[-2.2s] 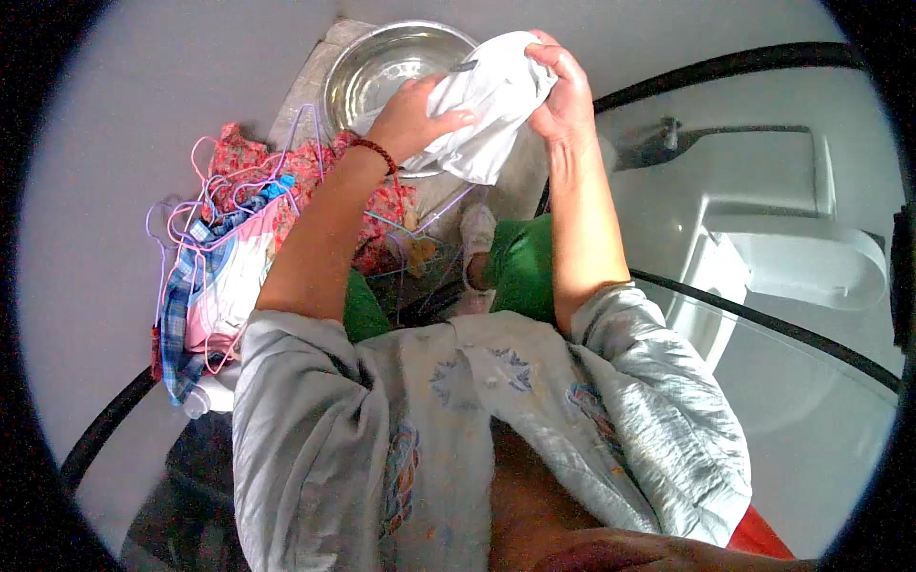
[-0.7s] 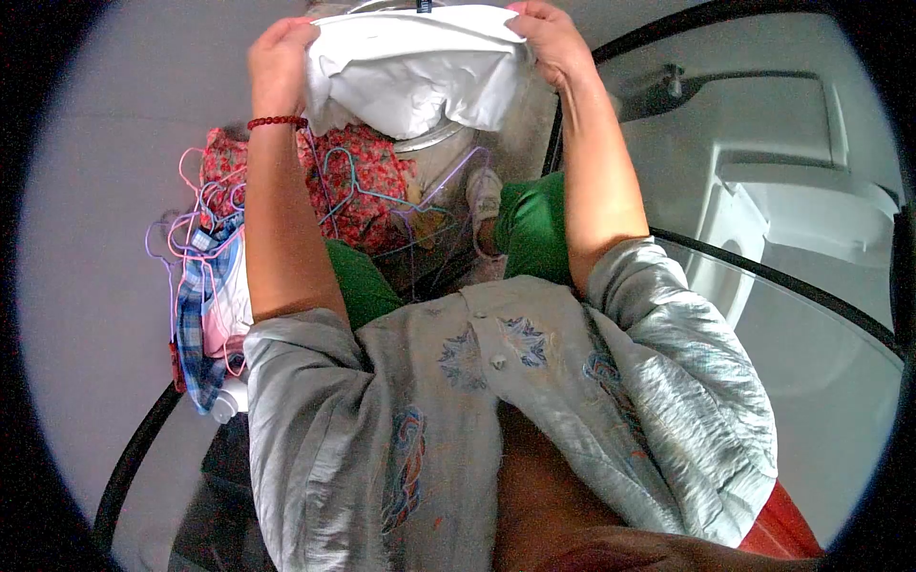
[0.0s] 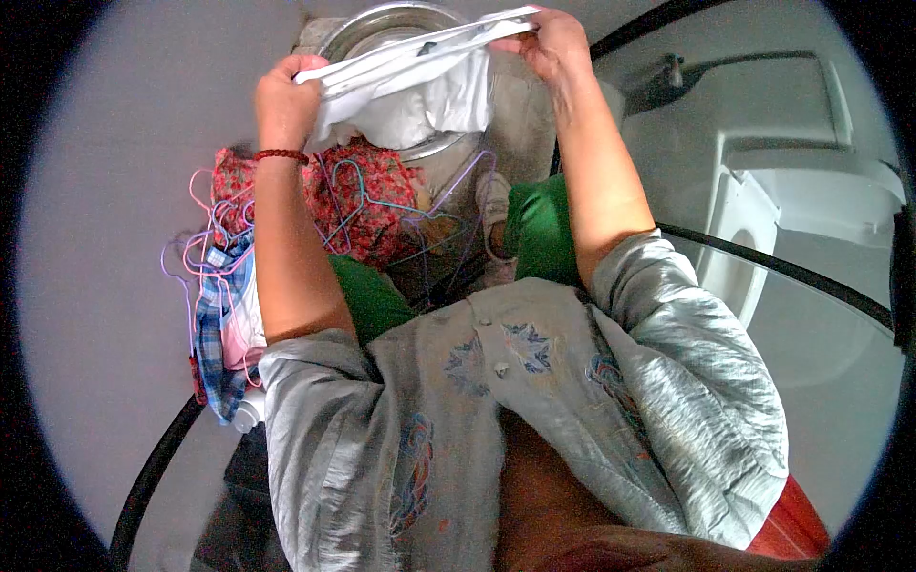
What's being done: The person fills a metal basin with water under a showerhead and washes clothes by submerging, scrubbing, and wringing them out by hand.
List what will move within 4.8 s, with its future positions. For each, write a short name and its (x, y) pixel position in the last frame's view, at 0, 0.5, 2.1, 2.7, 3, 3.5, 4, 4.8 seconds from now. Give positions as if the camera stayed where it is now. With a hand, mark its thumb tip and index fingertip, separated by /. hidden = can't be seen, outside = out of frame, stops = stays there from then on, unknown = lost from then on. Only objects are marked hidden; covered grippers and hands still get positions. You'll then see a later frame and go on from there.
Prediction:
white garment: (415, 79) (430, 73) (397, 38) (403, 78) (400, 78) (394, 76) (373, 69) (348, 104)
left hand: (312, 80)/(321, 65) (329, 77)/(336, 77) (313, 21)/(317, 19) (399, 120)/(401, 119) (398, 116)/(399, 118) unknown
right hand: (520, 10)/(507, 9) (536, 4)/outside outside (430, 116)/(430, 111) (430, 115)/(429, 112) unknown

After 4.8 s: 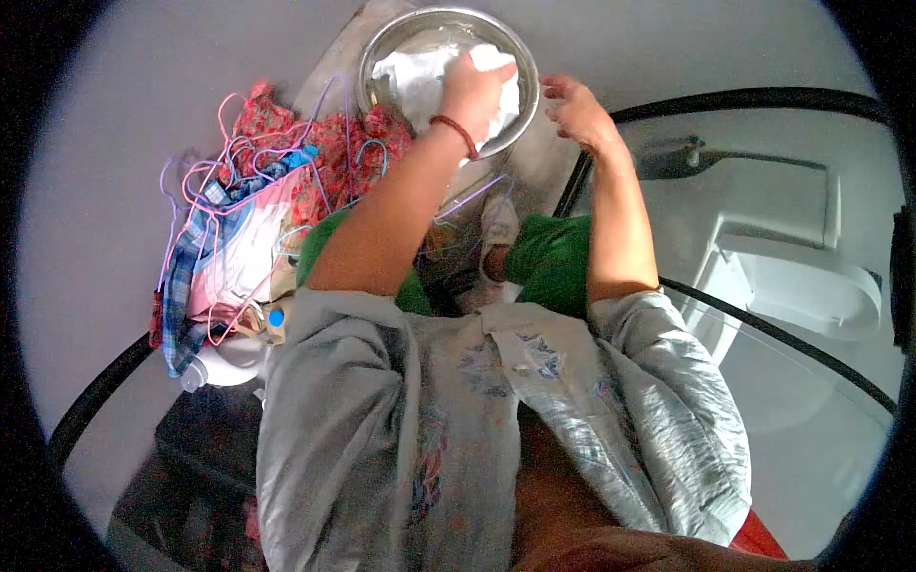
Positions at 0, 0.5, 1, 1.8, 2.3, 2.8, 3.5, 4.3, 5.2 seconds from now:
white garment: (432, 86) hidden hidden (467, 83) (462, 57) (435, 26) (473, 61) (480, 78) (476, 59)

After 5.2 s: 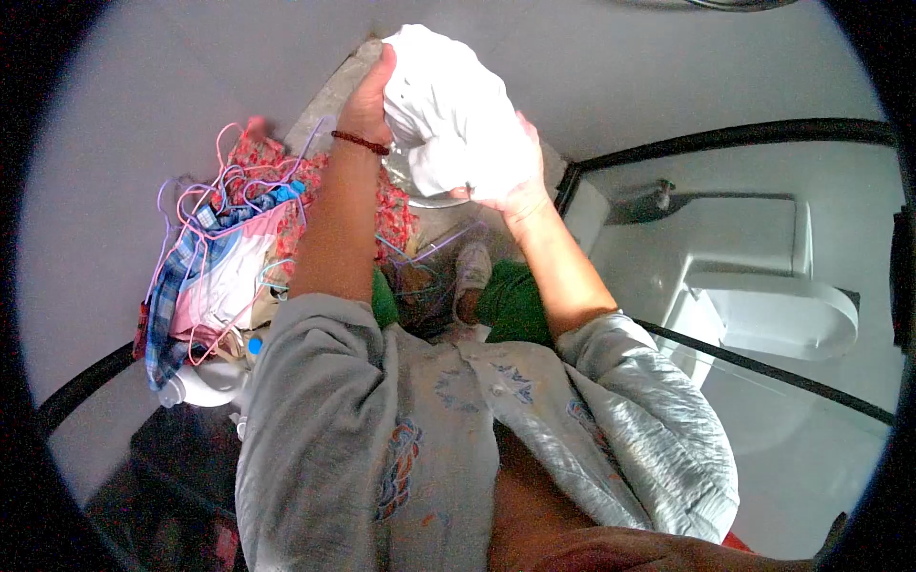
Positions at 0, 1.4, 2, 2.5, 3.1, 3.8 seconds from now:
white garment: (451, 112) (467, 128) (467, 110) (474, 108) (453, 170) (411, 169)
left hand: (388, 45)/(428, 45) (468, 73)/(447, 46) (418, 67)/(452, 79) (472, 110)/(471, 119) (469, 162)/(463, 163) (379, 193)/(376, 158)
right hand: (523, 114)/(465, 108) (512, 103)/(451, 97) (518, 93)/(525, 80) (435, 151)/(452, 134) (397, 206)/(405, 193) (470, 108)/(453, 108)

